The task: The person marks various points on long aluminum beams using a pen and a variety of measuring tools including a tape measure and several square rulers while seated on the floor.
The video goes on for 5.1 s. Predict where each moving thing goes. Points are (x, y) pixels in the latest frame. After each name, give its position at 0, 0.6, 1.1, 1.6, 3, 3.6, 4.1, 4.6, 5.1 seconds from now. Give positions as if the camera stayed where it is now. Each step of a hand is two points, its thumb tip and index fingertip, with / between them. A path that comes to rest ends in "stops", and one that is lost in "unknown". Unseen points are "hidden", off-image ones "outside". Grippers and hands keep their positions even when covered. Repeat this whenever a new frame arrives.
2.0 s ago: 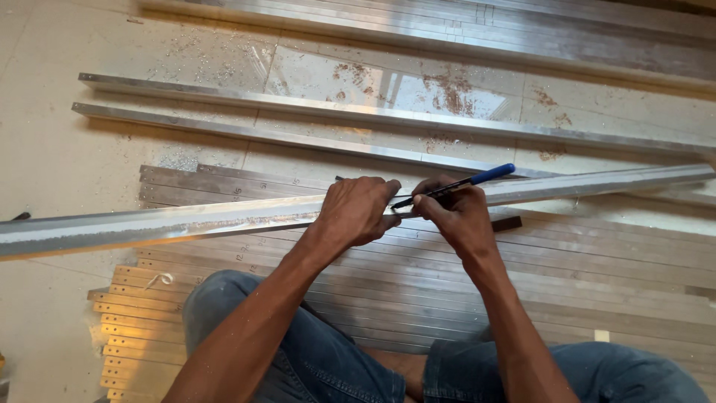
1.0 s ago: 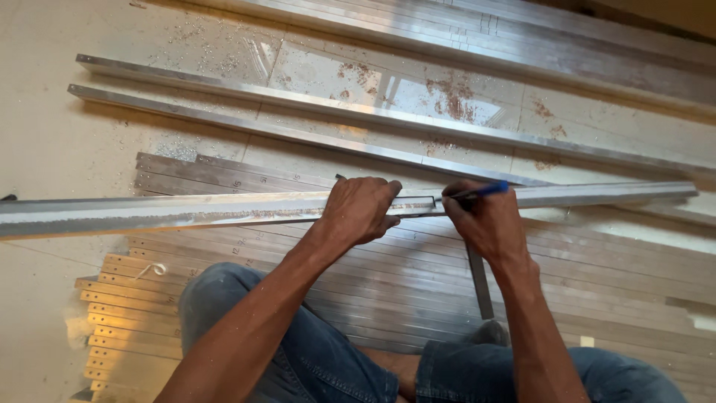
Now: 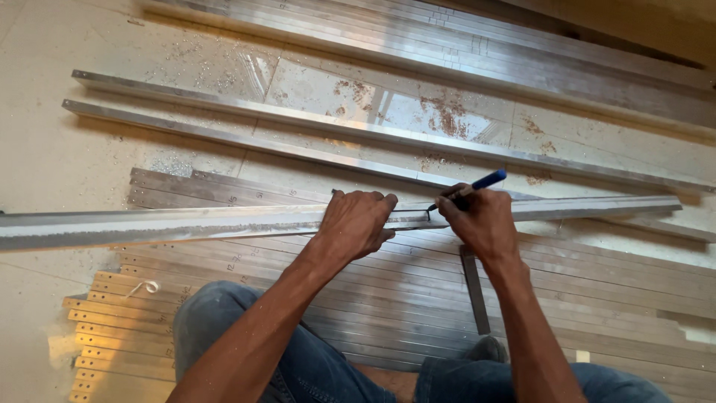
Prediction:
blue-capped marker pen: (468, 189) (455, 226) (504, 225) (554, 235) (446, 263) (463, 262) (556, 276) (496, 285) (493, 283)
metal template with rectangular slot: (411, 217) (413, 223) (479, 198) (538, 210) (434, 259) (441, 257) stops
aluminum beam with white stripe: (358, 219) (363, 225) (380, 188) (404, 151) (442, 164) stops
plain aluminum beam: (369, 166) (369, 166) (369, 166) (369, 166) (410, 264) (407, 262) (402, 260) stops
left hand: (390, 236)/(382, 214) (397, 241)/(382, 219) (370, 196)/(378, 176) (386, 147)/(388, 141) (421, 263)/(383, 274) stops
right hand: (443, 203)/(445, 205) (420, 237)/(427, 206) (508, 226)/(505, 195) (548, 240)/(553, 202) (450, 273)/(432, 253) (472, 269)/(445, 249) (531, 259)/(500, 237) (463, 273)/(459, 260) (459, 276)/(453, 267)

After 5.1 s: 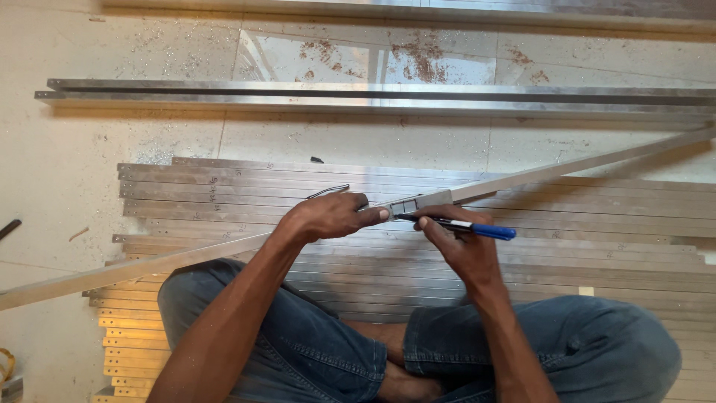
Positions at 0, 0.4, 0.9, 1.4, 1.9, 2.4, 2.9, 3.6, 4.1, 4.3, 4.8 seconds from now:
blue-capped marker pen: (456, 225) (460, 238) (443, 234) (503, 189) (442, 160) (438, 174) (460, 160) (464, 167) (427, 159) (433, 181) (488, 162)
metal template with rectangular slot: (414, 205) (410, 205) (410, 204) (397, 176) (391, 176) (392, 175) (398, 176) (395, 176) (390, 177) (391, 177) (465, 144)
plain aluminum beam: (364, 215) (361, 216) (363, 214) (354, 183) (353, 177) (353, 176) (352, 176) (348, 176) (351, 178) (350, 176) (348, 139)
left hand: (388, 211)/(357, 226) (387, 211)/(359, 220) (386, 209)/(361, 220) (379, 191)/(350, 188) (380, 195)/(357, 168) (382, 194)/(357, 169) (382, 196)/(359, 167) (381, 195)/(359, 166) (381, 197)/(361, 164) (380, 198)/(357, 170) (337, 144)/(339, 139)
right hand: (420, 222)/(415, 213) (431, 222)/(431, 211) (420, 217)/(419, 209) (461, 181)/(463, 164) (409, 170)/(405, 166) (413, 176)/(413, 166) (433, 171)/(432, 165) (435, 170)/(434, 161) (399, 172)/(398, 169) (417, 182)/(406, 148) (476, 173)/(482, 132)

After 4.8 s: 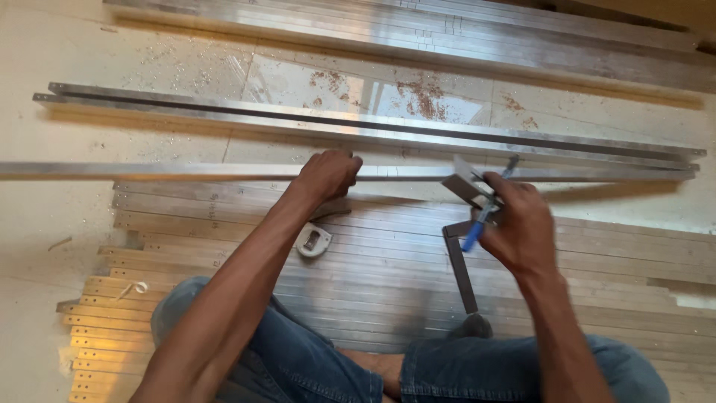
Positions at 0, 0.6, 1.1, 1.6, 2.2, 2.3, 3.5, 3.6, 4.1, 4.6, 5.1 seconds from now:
blue-capped marker pen: (490, 205) (521, 226) (518, 228) (506, 224) (401, 283) (383, 286) (428, 299) (445, 245) (461, 225) (460, 218) (470, 204)
metal template with rectangular slot: (472, 187) (506, 206) (488, 227) (487, 202) (384, 273) (365, 281) (392, 303) stops
aluminum beam with white stripe: (369, 134) (384, 108) (396, 29) (418, 16) hidden hidden hidden hidden hidden hidden hidden
plain aluminum beam: (352, 172) (366, 150) (373, 85) (390, 63) hidden hidden hidden hidden hidden hidden hidden
plain aluminum beam: (376, 120) (390, 93) (396, 23) (418, 7) hidden hidden hidden hidden hidden hidden hidden
black try square: (458, 263) (458, 263) (458, 263) (458, 263) (458, 263) (458, 263) (413, 281) stops
bunch of aluminum beams: (414, 215) (414, 215) (414, 215) (414, 215) (414, 215) (414, 215) (435, 224) (439, 224) (452, 212) (451, 208) (466, 191)
left hand: (344, 176)/(346, 172) (351, 154)/(333, 113) (377, 98)/(362, 46) (390, 100)/(374, 46) (319, 216)/(305, 203) (308, 212)/(295, 197) (170, 162)/(154, 167) (175, 162)/(162, 166) (195, 166)/(184, 164) (192, 162)/(183, 160) (219, 134)/(195, 121)
right hand: (478, 214)/(486, 178) (496, 227)/(513, 187) (494, 243)/(494, 202) (489, 225)/(504, 186) (414, 285)/(402, 263) (396, 295)/(386, 277) (423, 274)/(418, 259) (445, 247)/(442, 227) (452, 234)/(455, 203) (447, 227)/(451, 194) (473, 203)/(468, 177)

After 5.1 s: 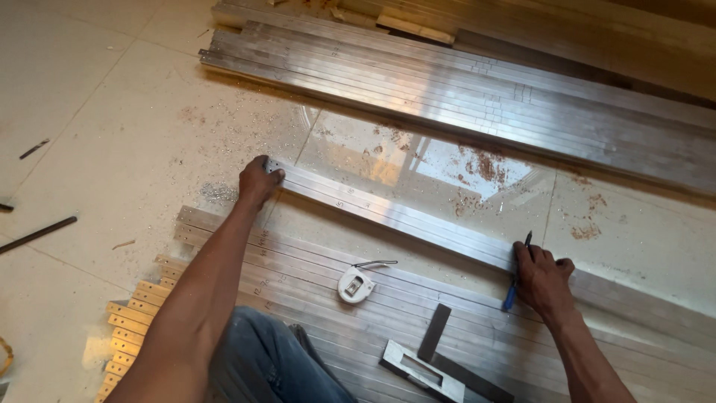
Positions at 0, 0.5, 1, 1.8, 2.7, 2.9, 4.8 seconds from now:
blue-capped marker pen: (518, 272) (529, 249) (524, 251) outside (491, 210) (549, 214) hidden
white tape measure: (355, 285) (355, 285) (371, 280) (359, 206) (377, 214) (379, 204) (315, 181)
bunch of aluminum beams: (515, 257) (525, 238) (537, 236) (525, 243) stops
left hand: (284, 171)/(266, 158) (286, 176)/(269, 166) (359, 283)/(377, 254) (362, 206)/(360, 199) (377, 218)/(370, 220) (378, 209)/(368, 201) (328, 197)/(324, 189)
right hand: (522, 272)/(518, 243) (530, 250)/(530, 225) (518, 239)/(513, 238) (633, 253)/(634, 237) (492, 217)/(493, 209) (555, 202)/(553, 207) (628, 198)/(644, 194)

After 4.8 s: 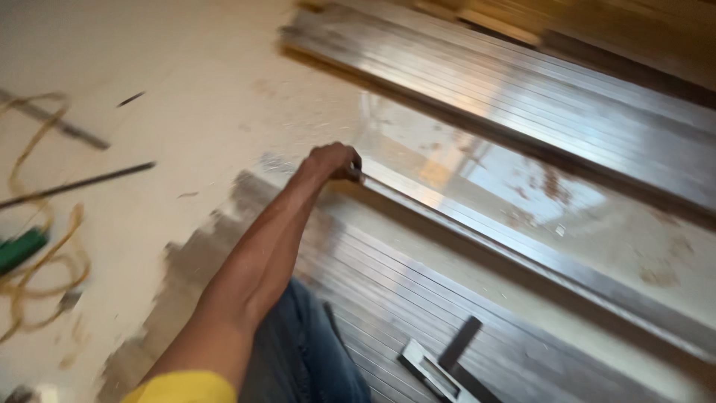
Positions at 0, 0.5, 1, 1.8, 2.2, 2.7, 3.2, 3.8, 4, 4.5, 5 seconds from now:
blue-capped marker pen: hidden hidden hidden outside outside (605, 270) (491, 247) (502, 256) (586, 262) (660, 269) (673, 270)
white tape measure: (347, 168) (271, 156) (284, 147) hidden hidden (318, 167) (210, 145) (353, 198) (354, 187) (399, 193) (406, 197)
bunch of aluminum beams: (537, 257) (537, 257) (537, 257) (537, 257) (523, 251) (566, 261) (493, 238) (553, 248) stops
left hand: (357, 184)/(355, 175) (278, 159)/(283, 155) (305, 144)/(306, 143) unknown

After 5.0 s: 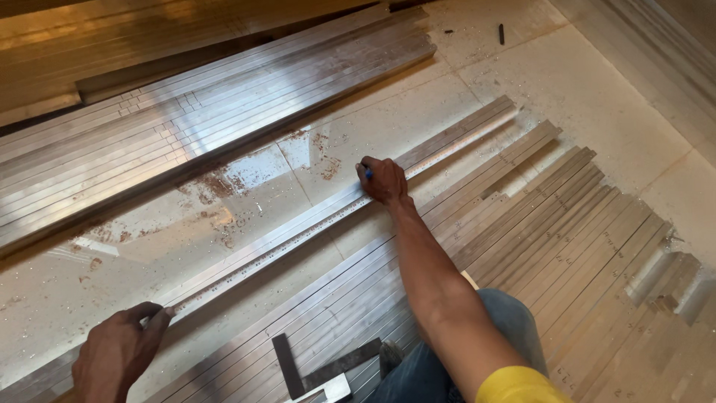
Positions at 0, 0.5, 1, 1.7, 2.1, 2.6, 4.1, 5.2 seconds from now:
blue-capped marker pen: (366, 171) (361, 174) (362, 175) (365, 176) (327, 237) (315, 229) (331, 222) (304, 241)
white tape measure: (152, 318) (146, 321) (155, 319) (161, 313) (180, 298) (180, 297) (176, 298) hidden
bunch of aluminum beams: (304, 225) (304, 225) (304, 225) (304, 225) (304, 225) (304, 225) (304, 225) (262, 246)
left hand: (168, 312)/(158, 318) (164, 312)/(154, 319) (167, 311)/(158, 317) (188, 303)/(168, 312) (186, 299)/(168, 299) (186, 299)/(167, 299) (181, 299)/(165, 298) outside/(219, 358)
right hand: (358, 164)/(361, 170) (352, 169)/(355, 173) (353, 169)/(355, 172) (357, 159)/(352, 152) (300, 235)/(292, 230) (289, 238)/(285, 235) (296, 224)/(293, 220) (303, 242)/(275, 216)

